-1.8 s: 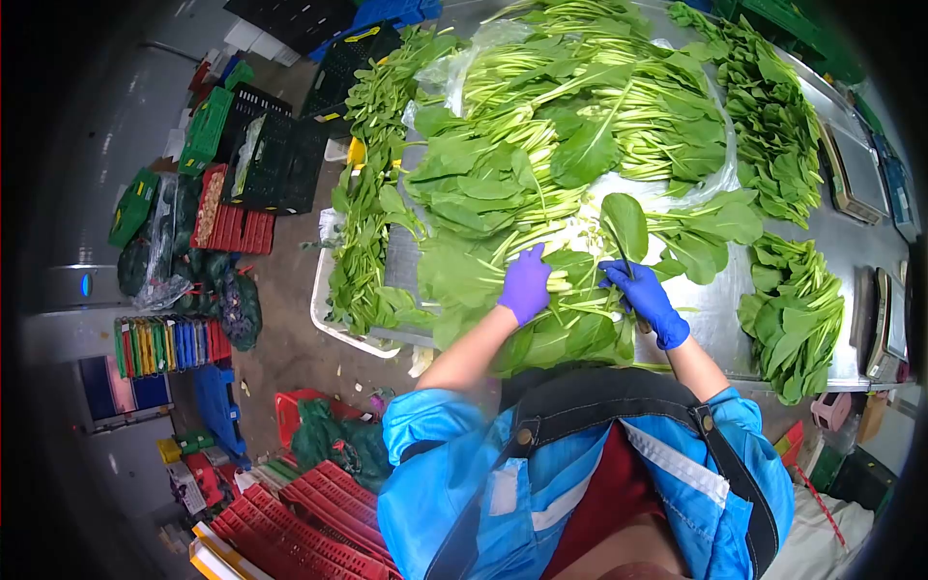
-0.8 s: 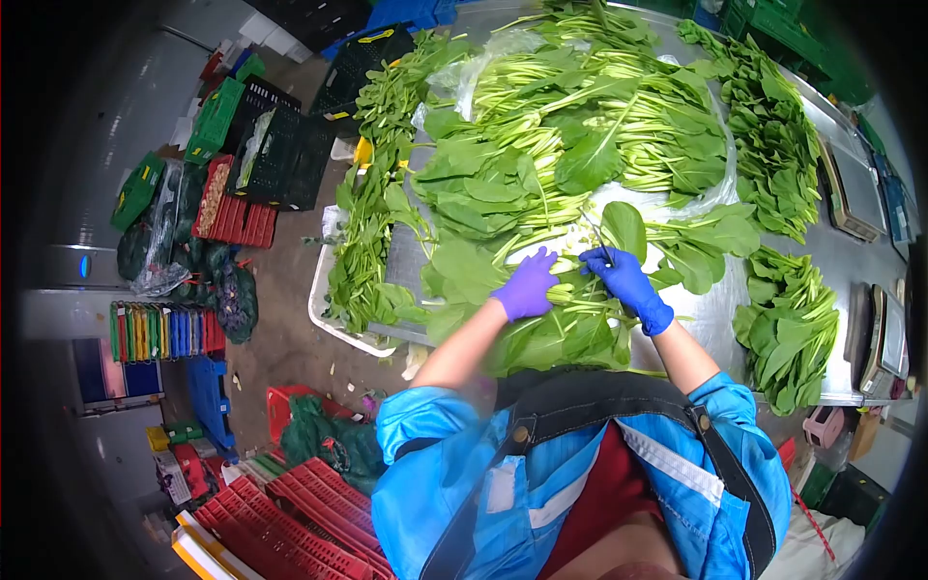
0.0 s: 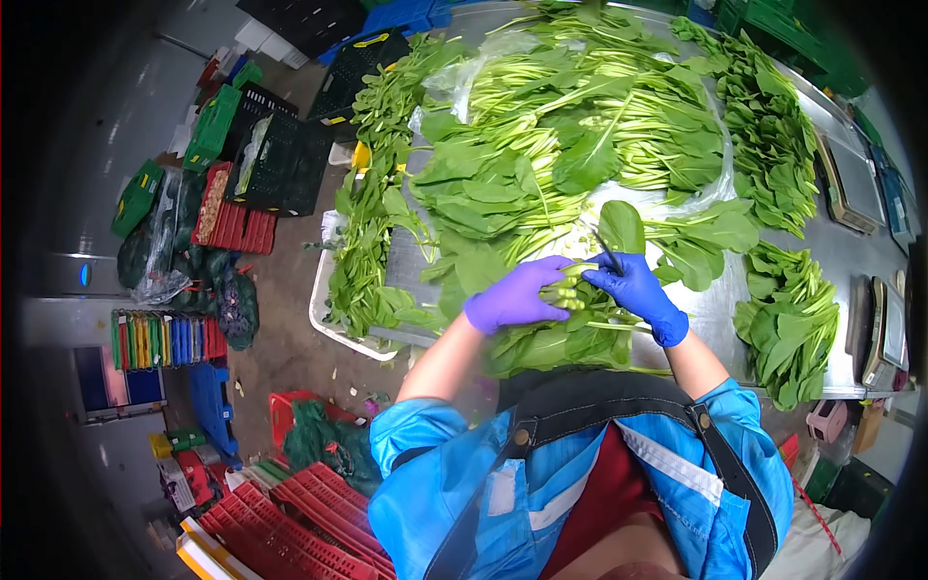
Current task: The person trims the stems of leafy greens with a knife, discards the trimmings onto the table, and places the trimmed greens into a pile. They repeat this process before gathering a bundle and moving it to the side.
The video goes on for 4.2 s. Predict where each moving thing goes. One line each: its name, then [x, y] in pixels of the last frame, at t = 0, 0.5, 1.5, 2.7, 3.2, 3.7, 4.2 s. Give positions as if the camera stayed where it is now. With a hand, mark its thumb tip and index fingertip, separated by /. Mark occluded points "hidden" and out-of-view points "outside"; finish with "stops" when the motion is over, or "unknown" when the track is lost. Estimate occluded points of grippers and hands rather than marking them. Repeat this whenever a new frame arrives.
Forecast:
curved knife with dark blade: [610, 258] [607, 271] [651, 259] hidden hidden hidden [640, 279]
bunch of leafy greens: [515, 302] [530, 298] [567, 303] [742, 266] [810, 309] [771, 277] [771, 277]
left hand: [563, 322]/[573, 294] [576, 314]/[583, 272] [595, 310]/[610, 267] [621, 224]/[621, 203] [533, 236]/[549, 230] [561, 372]/[569, 358] [582, 296]/[582, 271]
right hand: [587, 277]/[585, 266] [609, 273]/[599, 237] [608, 281]/[607, 264] [703, 272]/[703, 246] [787, 271]/[807, 266] [674, 254]/[675, 233] [629, 285]/[626, 272]

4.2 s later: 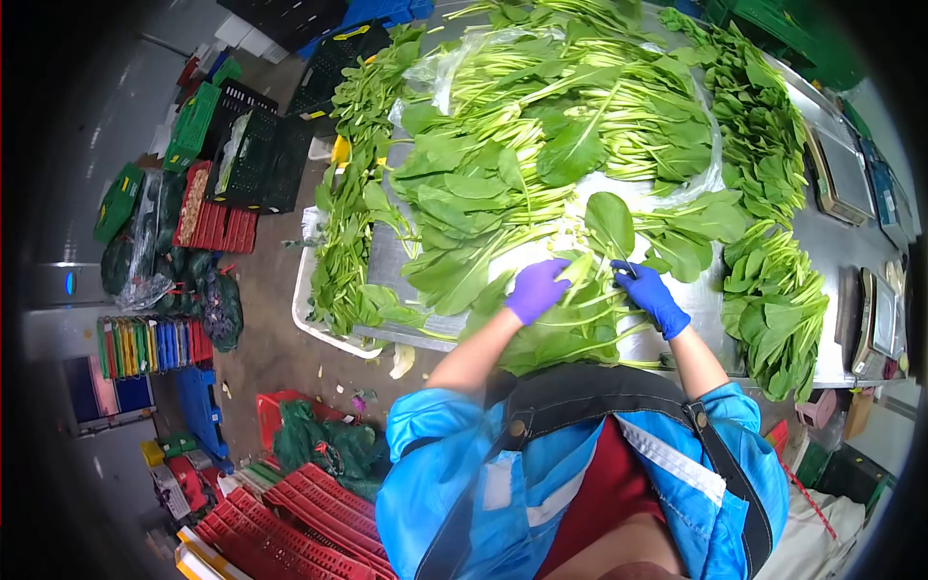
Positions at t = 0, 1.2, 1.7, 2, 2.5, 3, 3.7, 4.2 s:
curved knife with dark blade: [628, 271] [603, 305] [622, 272] [626, 279] [606, 277] [588, 273] [624, 278] [631, 260]
bunch of leafy greens: [536, 302] [514, 329] [505, 314] [498, 302] [495, 299] [512, 304] [448, 266] [498, 272]
left hand: [569, 290]/[568, 264] [554, 322]/[549, 310] [562, 292]/[554, 276] [558, 295]/[558, 279] [560, 290]/[552, 273] [566, 293]/[557, 283] [512, 232]/[515, 226] [549, 241]/[551, 228]
right hand: [617, 277]/[614, 264] [579, 330]/[581, 312] [592, 286]/[588, 282] [613, 283]/[613, 269] [590, 279]/[588, 260] [594, 280]/[581, 251] [615, 281]/[610, 271] [615, 261]/[606, 248]

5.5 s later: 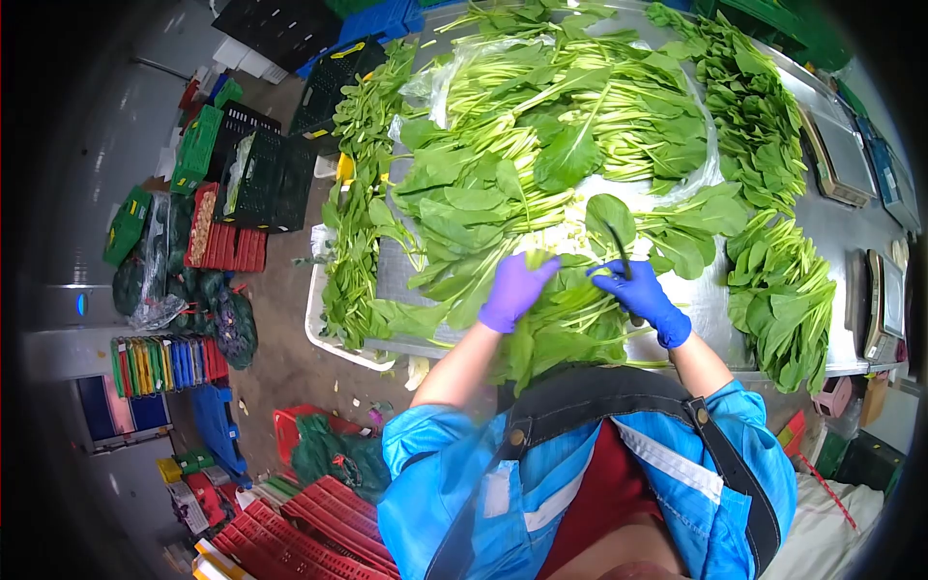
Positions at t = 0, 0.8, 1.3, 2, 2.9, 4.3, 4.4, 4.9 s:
curved knife with dark blade: [625, 265] [642, 271] [644, 258] [606, 252] [627, 245] [611, 248] [608, 246] [601, 265]
bunch of leafy greens: [519, 307] [454, 265] [493, 275] [510, 287] [507, 296] [499, 295] [522, 306] [532, 305]
left hand: [556, 277]/[546, 260] [528, 237]/[515, 223] [560, 266]/[570, 251] [570, 280]/[558, 246] [545, 266]/[530, 241] [541, 291]/[543, 250] [567, 296]/[575, 258] [581, 306]/[587, 275]
right hand: [596, 282]/[593, 272] [626, 272]/[627, 252] [629, 269]/[627, 253] [608, 257]/[596, 234] [594, 249]/[594, 240] [592, 267]/[595, 250] [591, 272]/[593, 256] [616, 266]/[596, 225]

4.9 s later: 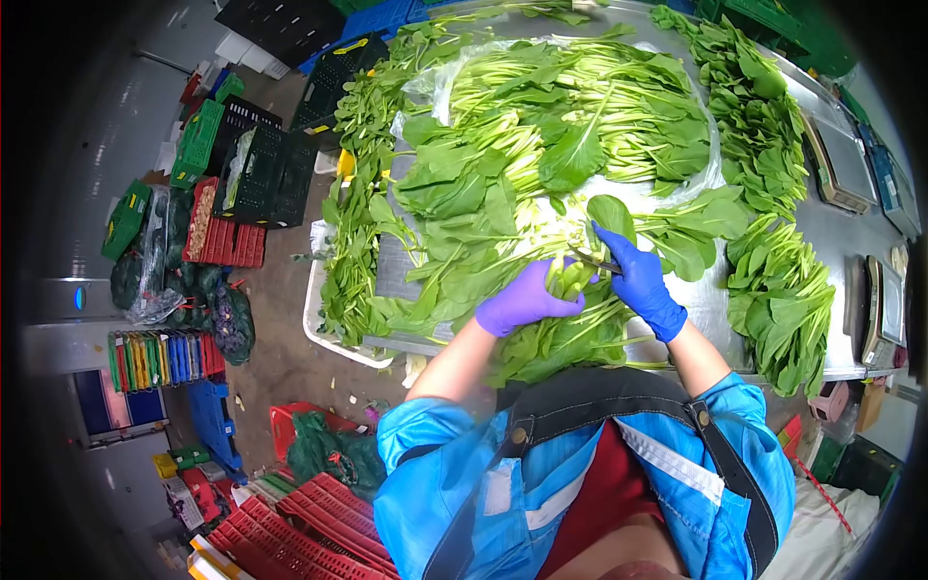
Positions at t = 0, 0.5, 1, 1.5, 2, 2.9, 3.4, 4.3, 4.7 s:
curved knife with dark blade: [603, 265] [618, 281] [617, 249] [580, 227] [595, 257] [604, 249] [628, 218] hidden hidden
bunch of leafy greens: [534, 304] [527, 311] [457, 265] [454, 294] [527, 295] [523, 297] [525, 261] [789, 259] [775, 280]
left hand: [583, 306]/[590, 275] [562, 302]/[564, 274] [442, 253]/[448, 220] [478, 267]/[443, 202] [569, 302]/[572, 254] [548, 292]/[559, 260] [501, 197]/[519, 172] [532, 213]/[542, 204] [554, 236]/[553, 220]
right hand: [618, 267]/[599, 225] [600, 287]/[612, 284] [598, 257]/[591, 248] [565, 249]/[568, 244] [594, 261]/[582, 235] [585, 266]/[589, 258] [594, 225]/[587, 198] [795, 246]/[800, 240] [789, 250]/[816, 253]

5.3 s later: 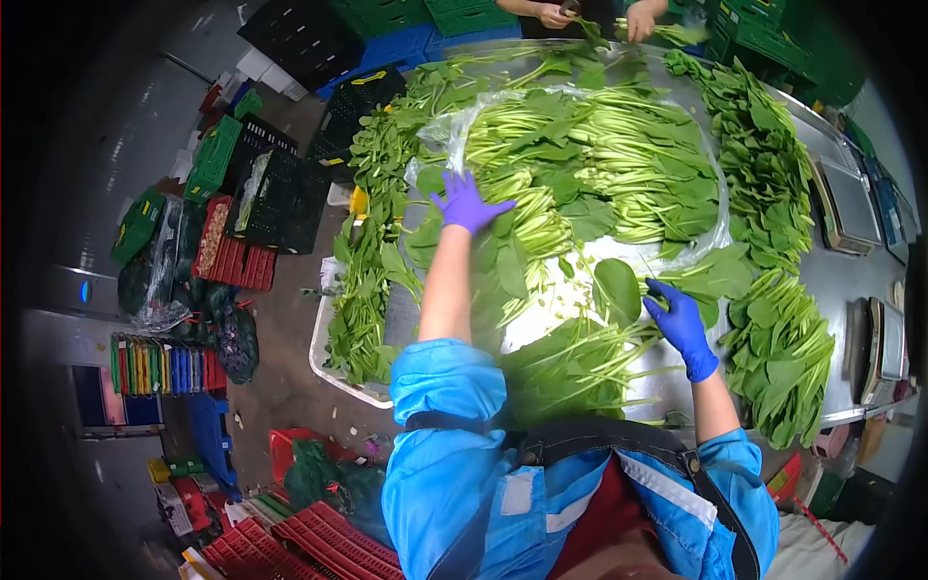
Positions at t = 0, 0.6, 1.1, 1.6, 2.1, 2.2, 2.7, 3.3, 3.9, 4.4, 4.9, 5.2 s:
curved knife with dark blade: [658, 296] [645, 290] [656, 305] [607, 324] [610, 322] [630, 320] [635, 312] [585, 242] [595, 319] [563, 230] [579, 293] [592, 269]
large heap of leafy greens: [496, 232] [528, 315] [498, 284] stops
bunch of leafy greens: hidden hidden [561, 318] [549, 347] [554, 349] [540, 351] [504, 352] [512, 303] [487, 343] [454, 313] [510, 334] [461, 324]
left hand: [515, 210]/[463, 169] [544, 355]/[524, 296] [600, 303]/[599, 300] [597, 344]/[592, 320] [602, 346]/[590, 323] [593, 336]/[586, 316] [546, 331]/[543, 319] [552, 268]/[550, 247] [519, 319]/[524, 308] [487, 279]/[484, 261] [556, 307]/[550, 283] [480, 284]/[469, 261]
right hand: [647, 303]/[652, 281] [631, 302]/[632, 286] [637, 305]/[633, 293] [607, 332]/[602, 305] [614, 326]/[607, 307] [625, 319]/[621, 301] [611, 339]/[607, 336] [566, 256]/[567, 240] [587, 317]/[586, 312] [550, 248]/[561, 230] [591, 300]/[572, 260] [588, 278]/[577, 266]

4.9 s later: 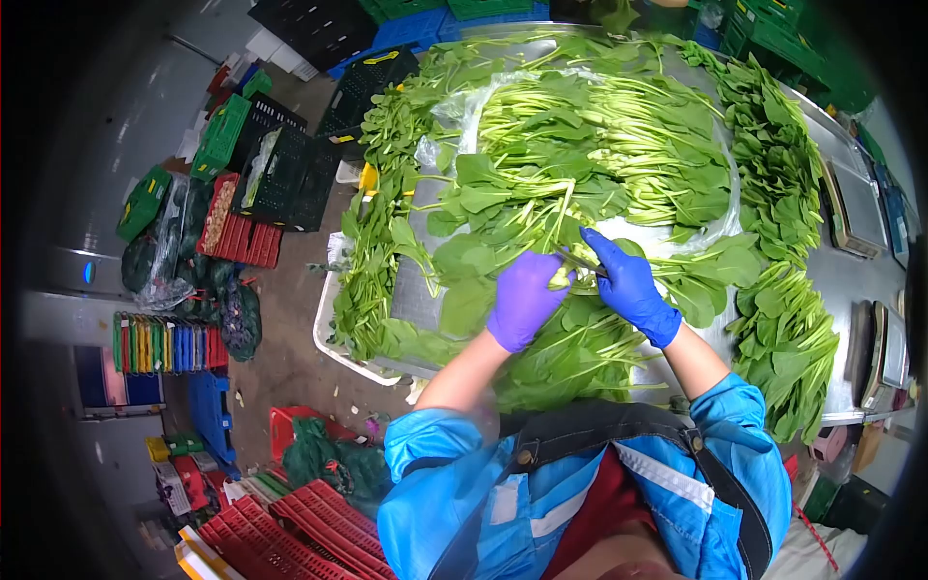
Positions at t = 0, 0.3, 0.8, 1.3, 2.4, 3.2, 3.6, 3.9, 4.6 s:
curved knife with dark blade: [592, 267] [604, 245] [570, 175] [582, 267] [578, 279] [602, 281] [653, 285] [616, 296] [619, 283]
bunch of leafy greens: [522, 304] [474, 290] [461, 296] [521, 314] [516, 315] [434, 301] [536, 330] [546, 337] [509, 328]
left hand: [569, 279]/[564, 255] [495, 250]/[485, 227] [481, 273]/[479, 249] [556, 309]/[562, 287] [546, 309]/[550, 284] [416, 266]/[394, 205] [565, 325]/[573, 307] [577, 337]/[585, 324] [538, 318]/[539, 306]
right hand: [603, 275]/[586, 234] [601, 254]/[589, 243] [555, 189]/[557, 179] [590, 271]/[571, 241] [542, 304]/[534, 269] [599, 292]/[586, 273] [623, 299]/[614, 291] [609, 296]/[600, 265] [591, 298]/[587, 288]

